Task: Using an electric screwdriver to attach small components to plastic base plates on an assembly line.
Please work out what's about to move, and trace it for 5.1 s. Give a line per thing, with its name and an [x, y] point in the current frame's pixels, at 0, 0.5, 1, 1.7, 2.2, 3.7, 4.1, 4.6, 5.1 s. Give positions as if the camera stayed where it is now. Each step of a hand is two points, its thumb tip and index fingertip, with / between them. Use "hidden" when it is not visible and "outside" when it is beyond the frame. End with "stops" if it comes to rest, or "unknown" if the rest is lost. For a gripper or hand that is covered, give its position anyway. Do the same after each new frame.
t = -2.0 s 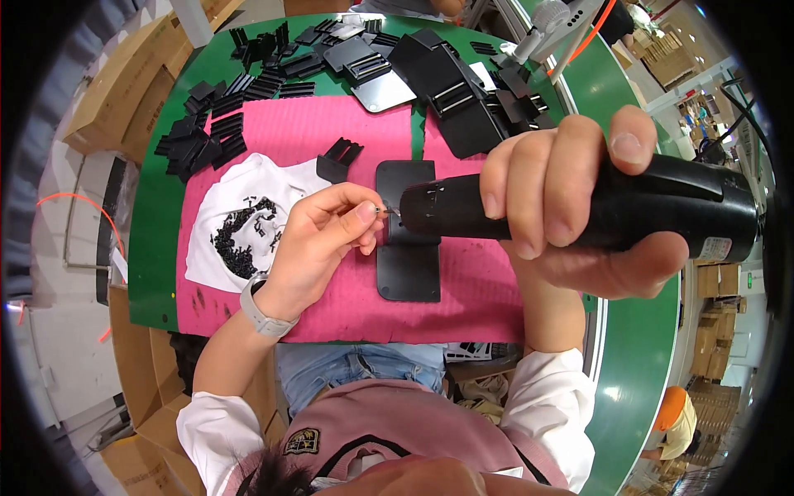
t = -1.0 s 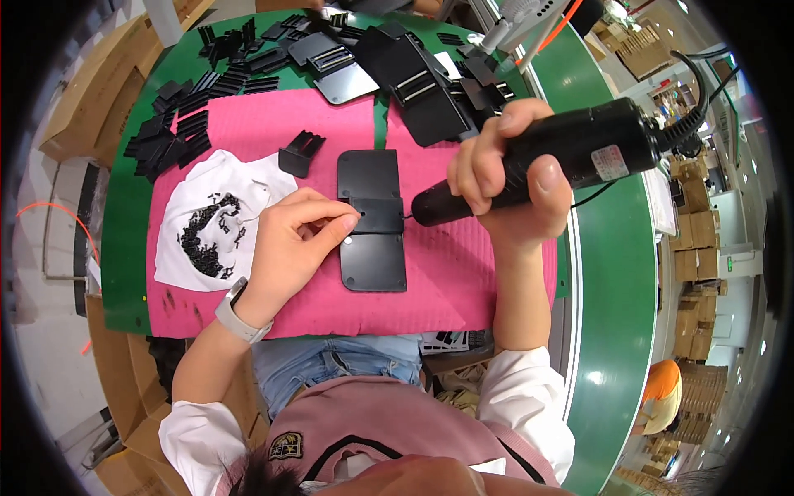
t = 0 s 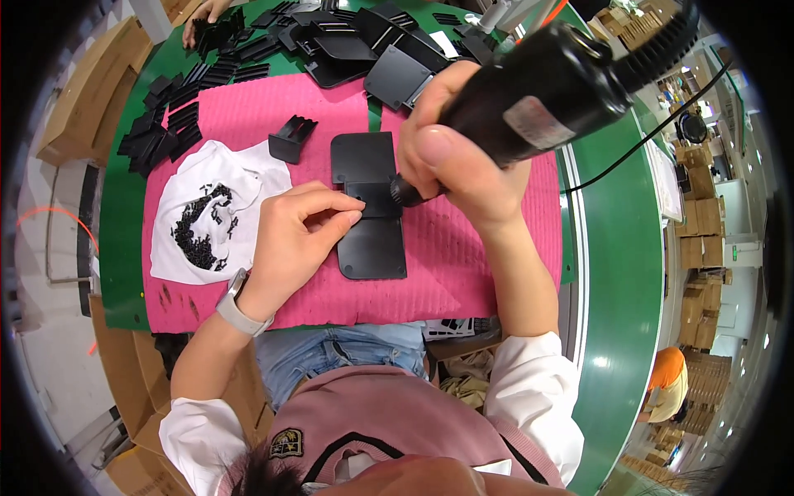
black electric screwdriver: [515, 112] [531, 150] [496, 138] [454, 97] [451, 93] [559, 189] stops
black plastic base plate: hidden hidden hidden hidden hidden [300, 139] [172, 175] [180, 181] [186, 174]
left hand: [352, 216]/[356, 206] [349, 214]/[351, 206] [348, 224]/[351, 205] [353, 206]/[345, 187] [351, 203]/[344, 188] [109, 283]/[112, 255] [142, 176]/[150, 146] [147, 174]/[158, 154] [154, 170]/[166, 147]
right hand: [411, 140]/[428, 113] [614, 132]/[555, 76] [582, 102]/[516, 57] [340, 159]/[366, 116] [324, 183]/[353, 132] [304, 180]/[319, 91] [207, 96]/[204, 55] [267, 66]/[269, 62] [258, 54]/[244, 40]

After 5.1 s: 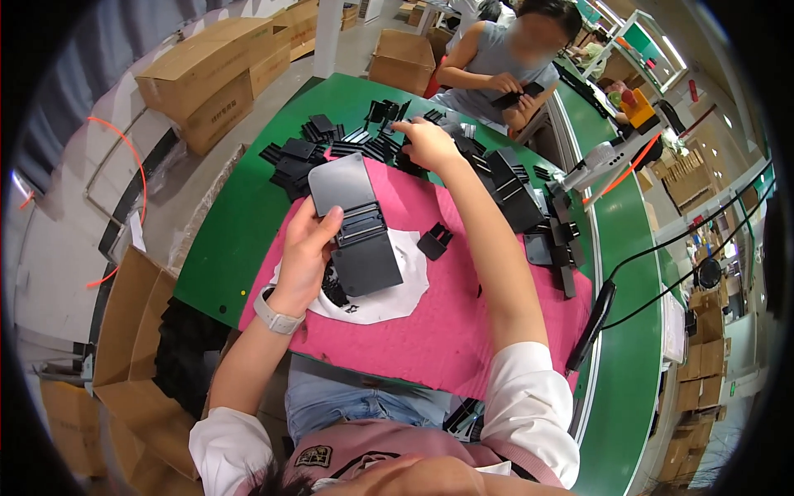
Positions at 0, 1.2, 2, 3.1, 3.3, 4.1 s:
black electric screwdriver: [593, 325] [593, 325] [593, 325] [591, 323] [592, 323] [629, 311]
black plastic base plate: [356, 224] [373, 239] [454, 284] [477, 308] stops
small black cover plate: hidden [385, 237] [458, 284] [485, 307] stops
left hand: [337, 206]/[345, 192] [363, 238]/[361, 206] [344, 256]/[342, 237] [342, 241]/[337, 239] [342, 236]/[341, 231] [483, 305]/[480, 303]
right hand: [406, 147]/[399, 128] [403, 229]/[406, 228] [479, 275]/[467, 265] [582, 311]/[600, 313] [586, 310]/[598, 312] [659, 320]/[640, 260]

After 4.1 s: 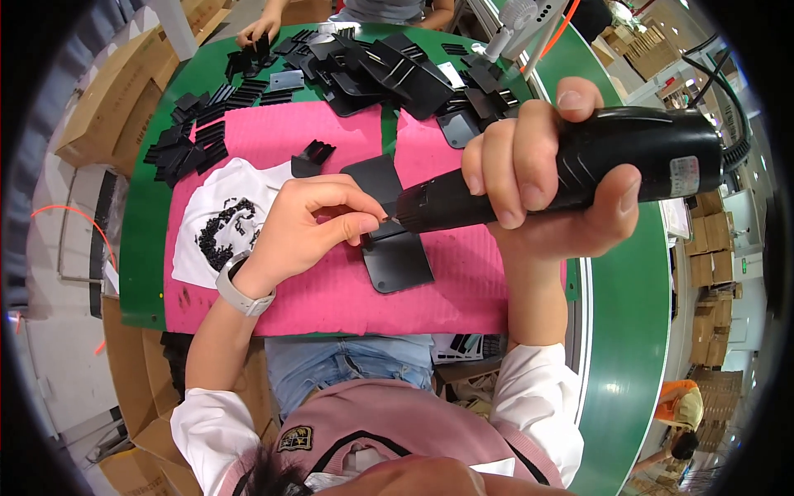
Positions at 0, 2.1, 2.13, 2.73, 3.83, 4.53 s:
black electric screwdriver: [564, 171] [498, 120] [498, 121] [527, 153] [490, 151] [446, 129]
left hand: [373, 220]/[373, 218] [374, 224]/[358, 237] [375, 225]/[357, 237] [365, 223]/[357, 225] [359, 196]/[340, 180] [370, 217]/[354, 199]
right hand: [651, 186]/[565, 70] [445, 144]/[437, 125] [443, 144]/[436, 125] [580, 145]/[528, 96] [500, 148]/[450, 110] [356, 187]/[374, 151]

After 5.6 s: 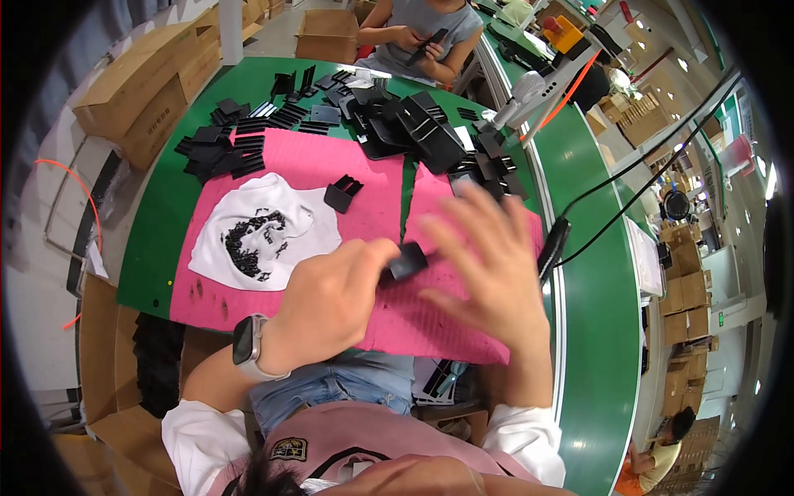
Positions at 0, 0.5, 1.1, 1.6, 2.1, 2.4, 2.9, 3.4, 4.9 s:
black plastic base plate: [395, 264] [297, 301] [124, 334] hidden hidden hidden hidden hidden hidden
black plastic base plate: hidden hidden [414, 122] [226, 174] [255, 177] [258, 183] [292, 213] [384, 263] [399, 266]
small black cover plate: [325, 114] [325, 114] [325, 114] [325, 114] [327, 112] [328, 111] [301, 211] [394, 260] [408, 264]
left hand: [369, 277]/[381, 243] [286, 288]/[293, 260] [96, 345]/[106, 340] [215, 187]/[229, 166] [249, 168]/[259, 160] [253, 174]/[265, 168] [282, 200]/[300, 192] [250, 230]/[250, 219] [398, 252]/[397, 261]
right hand: [444, 281]/[444, 222] [337, 327]/[359, 314] [413, 136]/[420, 117] [294, 214]/[275, 176] [348, 121]/[339, 106] [332, 130]/[329, 114] [326, 238]/[313, 213] [411, 281]/[408, 262] [613, 273]/[581, 205]

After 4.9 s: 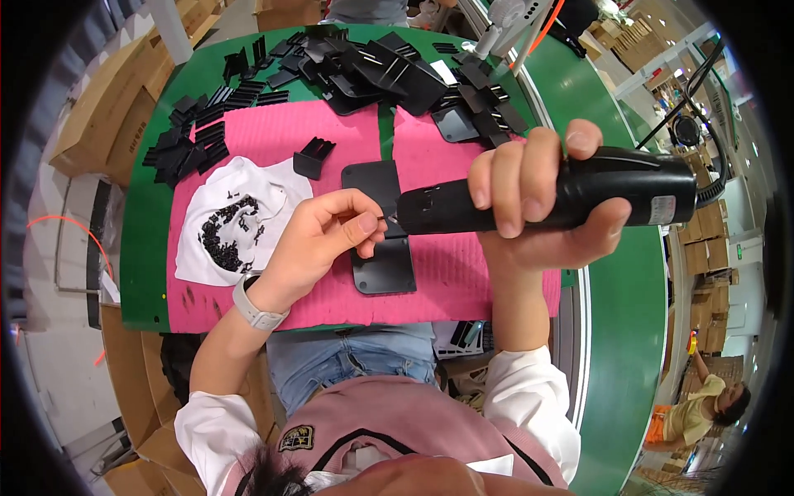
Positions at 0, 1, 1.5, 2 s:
black electric screwdriver: [548, 196] [480, 152] [451, 130] [442, 156]
left hand: [373, 213]/[376, 223] [365, 207]/[357, 200] [364, 215]/[358, 208] [368, 217]/[356, 211]
right hand: [641, 217]/[586, 124] [450, 165]/[430, 125] [358, 193]/[370, 155] [377, 203]/[381, 149]

